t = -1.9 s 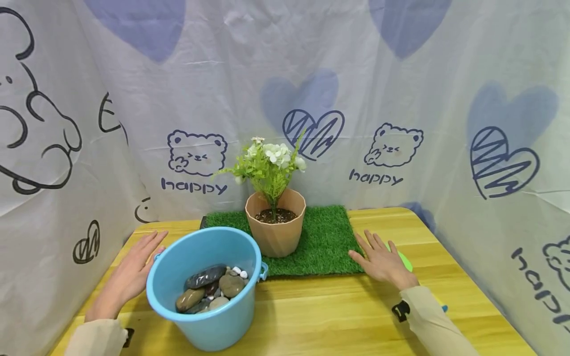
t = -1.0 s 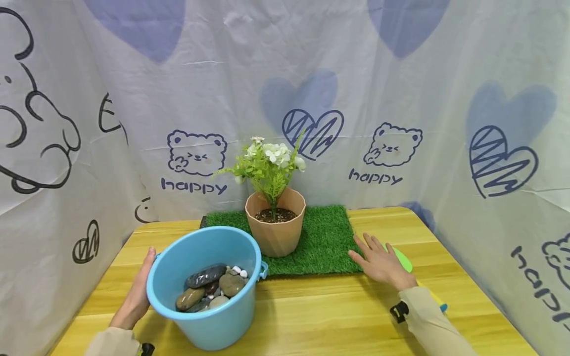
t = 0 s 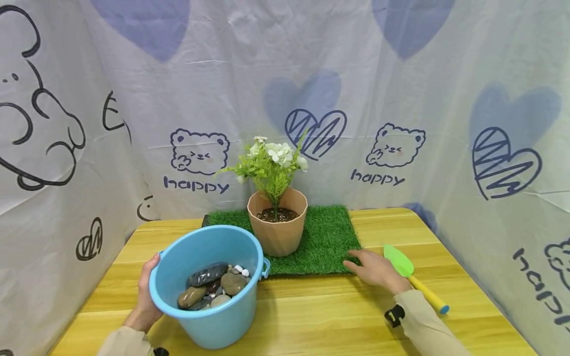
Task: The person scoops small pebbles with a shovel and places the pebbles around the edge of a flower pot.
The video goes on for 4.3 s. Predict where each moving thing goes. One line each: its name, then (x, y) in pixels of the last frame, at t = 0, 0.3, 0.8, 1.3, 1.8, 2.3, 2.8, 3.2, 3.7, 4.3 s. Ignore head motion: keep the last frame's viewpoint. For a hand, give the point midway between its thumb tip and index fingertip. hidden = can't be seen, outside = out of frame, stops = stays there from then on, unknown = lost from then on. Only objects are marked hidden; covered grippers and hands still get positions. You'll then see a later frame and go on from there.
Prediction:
blue plastic bucket: (208, 286) (209, 286) (209, 286) (214, 285) (226, 285) (238, 284) (250, 284) (260, 284) (266, 284) (270, 285)
left hand: (175, 251) (174, 250) (173, 251) (177, 251) (187, 249) (197, 248) (208, 246) (216, 246) (220, 246) (225, 245)
right hand: (341, 252) (338, 255) (327, 257) (321, 260) (316, 261) (315, 260) (338, 256) (358, 253) (383, 257) (402, 280)

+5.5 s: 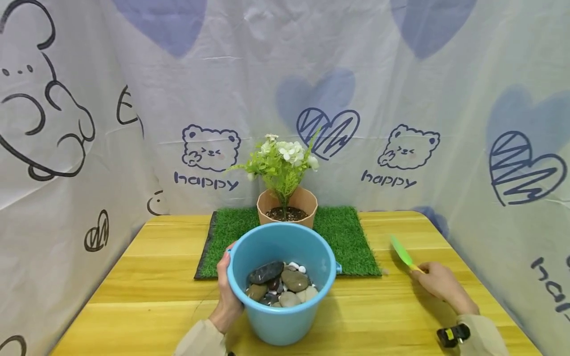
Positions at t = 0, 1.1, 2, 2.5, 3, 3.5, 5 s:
green shovel with yellow handle: (415, 268) (369, 233) (353, 230) (351, 240) (357, 244) (351, 256) (342, 267)
left hand: (237, 242) (242, 244) (247, 243) (248, 239) (252, 235) stops
right hand: (404, 269) (364, 235) (350, 231) (349, 231) (347, 231) (335, 231) (327, 249)

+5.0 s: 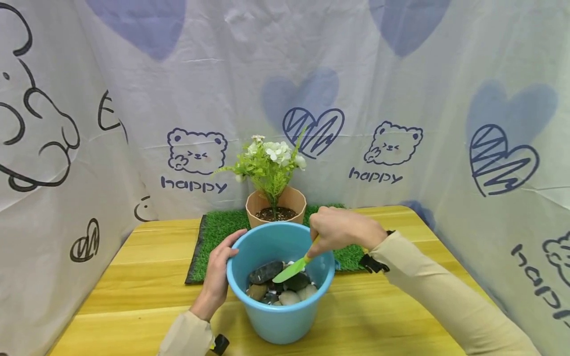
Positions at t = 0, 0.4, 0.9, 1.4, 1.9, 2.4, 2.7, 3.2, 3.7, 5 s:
green shovel with yellow handle: (305, 260) (300, 263) (294, 264) (296, 266) (290, 270) (290, 269) (291, 267) (290, 267) (290, 265) (291, 259)
large dark gray oblong pebble: (265, 272) (265, 272) (262, 271) (263, 273) (262, 272) (262, 273) (262, 272) (262, 272) (258, 272) (254, 263)
right hand: (315, 247) (307, 256) (297, 259) (300, 264) (299, 265) (296, 265) (296, 265) (299, 265) (297, 262) (299, 254)

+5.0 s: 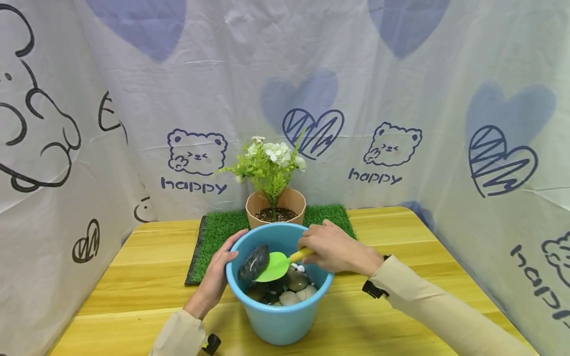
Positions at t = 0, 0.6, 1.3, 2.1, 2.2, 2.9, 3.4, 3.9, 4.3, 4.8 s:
green shovel with yellow handle: (291, 259) (290, 254) (298, 252) (301, 248) (301, 248) (307, 241) (311, 226) (313, 212) (311, 205) (304, 206)
large dark gray oblong pebble: (254, 263) (254, 260) (262, 257) (264, 253) (264, 253) (269, 243) (275, 226) (277, 212) (279, 203) (274, 205)
right hand: (299, 254) (296, 250) (304, 247) (308, 244) (308, 243) (313, 237) (318, 223) (318, 211) (315, 205) (308, 205)

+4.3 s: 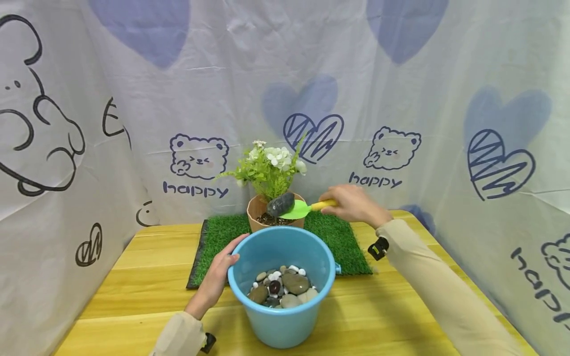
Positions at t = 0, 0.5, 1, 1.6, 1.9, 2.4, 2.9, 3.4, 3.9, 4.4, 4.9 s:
green shovel with yellow handle: (312, 208) (304, 209) (297, 212) (294, 208) (294, 208) (295, 208) (300, 208) stops
large dark gray oblong pebble: (281, 206) (275, 208) (271, 213) (269, 214) (268, 214) (269, 219) stops
right hand: (316, 208) (309, 209) (301, 210) (298, 205) (297, 205) (296, 207) (300, 206) (301, 206) (303, 204) stops

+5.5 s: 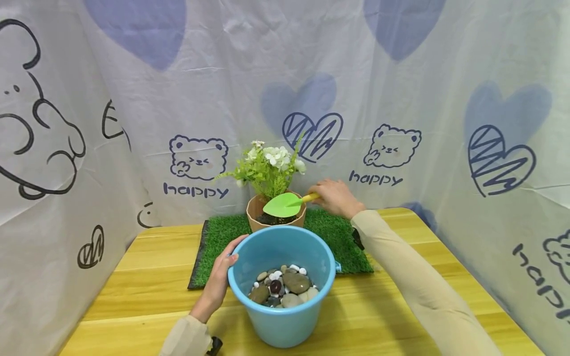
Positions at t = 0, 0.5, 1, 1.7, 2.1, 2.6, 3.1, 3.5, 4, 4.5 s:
green shovel with yellow handle: (302, 200) (303, 199) (302, 198) (303, 200) (302, 205) (304, 213) (302, 221) (302, 222) (300, 239) (302, 251)
right hand: (306, 199) (307, 199) (307, 198) (309, 200) (308, 204) (308, 210) (307, 218) (308, 221) (306, 235) (307, 247)

